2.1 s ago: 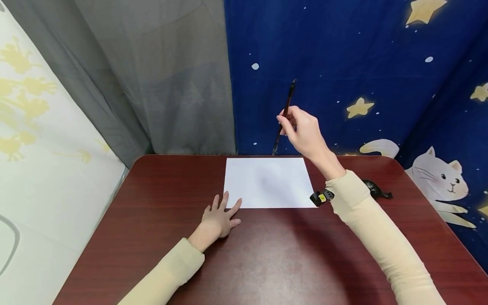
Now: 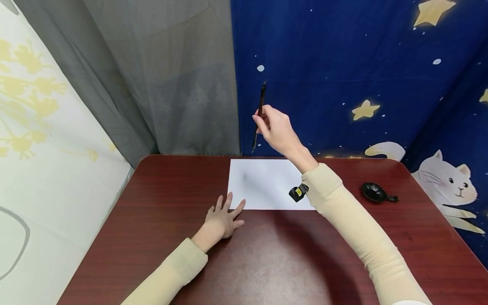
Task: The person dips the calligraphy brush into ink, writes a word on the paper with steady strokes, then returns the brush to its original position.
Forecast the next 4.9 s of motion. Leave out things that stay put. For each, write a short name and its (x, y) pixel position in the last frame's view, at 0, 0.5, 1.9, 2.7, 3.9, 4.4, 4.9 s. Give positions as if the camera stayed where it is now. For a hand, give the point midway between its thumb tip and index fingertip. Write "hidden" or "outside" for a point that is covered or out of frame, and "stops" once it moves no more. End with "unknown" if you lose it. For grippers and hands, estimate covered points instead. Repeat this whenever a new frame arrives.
dark calligraphy brush: (259, 116) (257, 120) (249, 132) (247, 138) (245, 142) stops
right hand: (250, 116) (248, 120) (240, 133) (238, 138) (237, 142) stops

